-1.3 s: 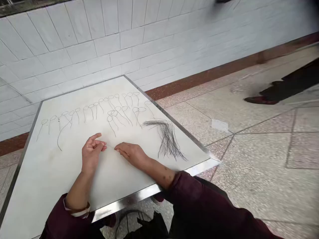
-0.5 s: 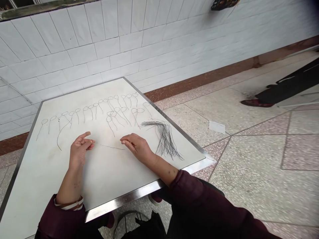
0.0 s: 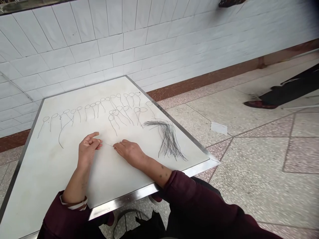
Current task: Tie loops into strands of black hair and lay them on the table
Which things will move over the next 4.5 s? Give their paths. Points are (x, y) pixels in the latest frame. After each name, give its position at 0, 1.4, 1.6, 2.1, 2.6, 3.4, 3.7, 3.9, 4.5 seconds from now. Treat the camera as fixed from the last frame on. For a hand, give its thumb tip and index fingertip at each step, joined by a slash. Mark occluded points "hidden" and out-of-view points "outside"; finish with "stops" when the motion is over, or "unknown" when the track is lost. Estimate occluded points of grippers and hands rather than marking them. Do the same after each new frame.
long black hair strand: (108, 144) (114, 150) (113, 149) (115, 147) (115, 149) (122, 138) stops
left hand: (101, 139)/(98, 133) (103, 141)/(101, 133) (114, 145)/(111, 135) (112, 148)/(113, 138) (113, 149)/(114, 138) (99, 140)/(100, 134) (106, 141)/(105, 133) (107, 142)/(106, 133) (104, 144)/(106, 132)
right hand: (116, 148)/(116, 149) (117, 150)/(121, 145) (114, 150)/(113, 146) (119, 147)/(115, 149) (118, 148)/(116, 151) (125, 139)/(123, 140) stops

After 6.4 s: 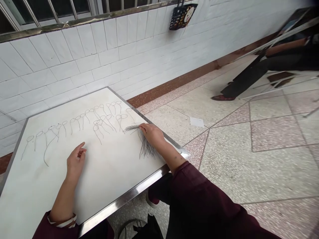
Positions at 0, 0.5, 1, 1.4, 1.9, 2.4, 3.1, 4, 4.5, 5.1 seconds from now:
looped black hair strand: (97, 133) (95, 134) (88, 137) (93, 151) (102, 172) (99, 167) (114, 159) (104, 151) (113, 158) (109, 155)
left hand: (85, 152)/(84, 144) (97, 131)/(89, 125) (85, 139)/(82, 131) (90, 152)/(85, 143) (96, 171)/(93, 158) (95, 168)/(92, 159) (95, 149)/(92, 139) (100, 157)/(102, 146) (98, 154)/(100, 145) (101, 161)/(104, 148)
right hand: (141, 127)/(139, 128) (139, 125)/(137, 125) (127, 132)/(122, 132) (104, 150)/(100, 142) (97, 157)/(99, 158) (97, 158)/(96, 158) (104, 144)/(102, 145) (107, 149)/(105, 152) (106, 152)/(103, 154) (108, 153)/(105, 156)

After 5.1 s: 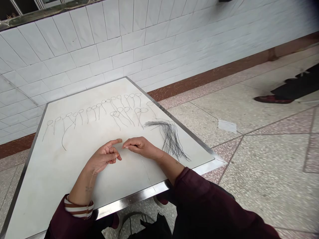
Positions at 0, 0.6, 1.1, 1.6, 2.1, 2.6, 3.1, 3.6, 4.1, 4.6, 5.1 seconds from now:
looped black hair strand: (128, 149) (129, 146) (134, 150) (133, 149) (132, 159) (133, 161) (133, 161) (133, 156) (137, 160) (138, 162) (136, 159)
left hand: (120, 154)/(121, 141) (118, 154)/(121, 139) (113, 146)/(112, 133) (112, 146)/(112, 132) (115, 146)/(109, 132) (117, 149)/(115, 134) (117, 148)/(115, 134) (114, 145)/(113, 134) (118, 148)/(119, 138) (119, 152)/(121, 140) (117, 148)/(118, 137)
right hand: (127, 146)/(123, 149) (129, 144)/(124, 145) (128, 141)/(124, 142) (127, 140)/(123, 141) (122, 144)/(117, 144) (122, 146)/(118, 149) (121, 146)/(118, 148) (122, 142)/(120, 145) (121, 146)/(118, 149) (122, 148)/(118, 152) (121, 145)/(119, 147)

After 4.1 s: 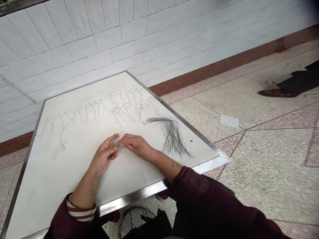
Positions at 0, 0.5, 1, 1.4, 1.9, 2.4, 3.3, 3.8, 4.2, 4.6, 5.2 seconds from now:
looped black hair strand: (138, 158) (139, 160) (137, 157) (138, 161) (136, 158) (132, 158) (125, 159) (124, 157) (123, 159) (122, 156) (112, 144)
left hand: (118, 146)/(119, 136) (119, 150)/(121, 137) (117, 146)/(118, 134) (118, 148)/(119, 135) (116, 147)/(118, 135) (115, 144)/(113, 132) (114, 145)/(112, 133) (110, 143)/(109, 132) (110, 142)/(108, 132) (111, 141)/(107, 131) (107, 141)/(104, 132)

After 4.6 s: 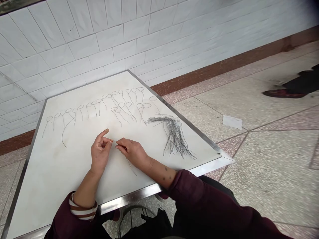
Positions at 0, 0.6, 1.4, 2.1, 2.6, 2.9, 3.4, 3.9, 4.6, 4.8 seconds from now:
looped black hair strand: (123, 155) (113, 143) (113, 143) (112, 144) (109, 142) (113, 144) (109, 144) (111, 145) (115, 144) (115, 142)
left hand: (112, 141)/(108, 130) (108, 140)/(105, 131) (108, 139)/(104, 130) (107, 138)/(104, 132) (96, 136)/(91, 130) (97, 136)/(94, 131) (101, 136)/(98, 131) (106, 137)/(103, 131) (111, 139)/(110, 131) (112, 141)/(111, 132)
right hand: (117, 146)/(118, 145) (118, 147)/(117, 147) (119, 146)/(118, 148) (120, 147)/(118, 149) (122, 147)/(121, 150) (125, 146)/(126, 147) (117, 149)/(117, 148) (114, 151)/(118, 151) (116, 145)/(113, 140) (117, 143)/(114, 142)

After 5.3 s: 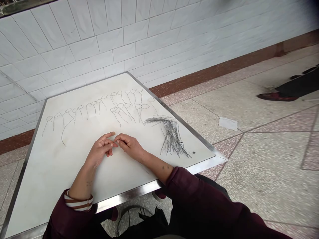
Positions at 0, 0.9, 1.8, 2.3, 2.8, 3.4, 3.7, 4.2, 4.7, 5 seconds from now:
looped black hair strand: (116, 142) (118, 142) (131, 153) (130, 153) (131, 149) (131, 150) (130, 148) (129, 148) (125, 148) (125, 149)
left hand: (115, 143)/(115, 133) (114, 142)/(114, 132) (112, 139)/(109, 129) (110, 140)/(108, 129) (102, 136)/(99, 127) (109, 139)/(107, 127) (108, 139)/(106, 128) (110, 140)/(105, 126) (107, 139)/(105, 127) (105, 138)/(102, 126)
right hand: (119, 142)/(116, 144) (118, 140)/(117, 143) (119, 136)/(118, 139) (119, 137)/(117, 139) (121, 134)/(120, 137) (120, 135)/(119, 137) (120, 135)/(119, 137) (120, 134)/(119, 136) (118, 136)/(117, 138) (123, 132)/(118, 136)

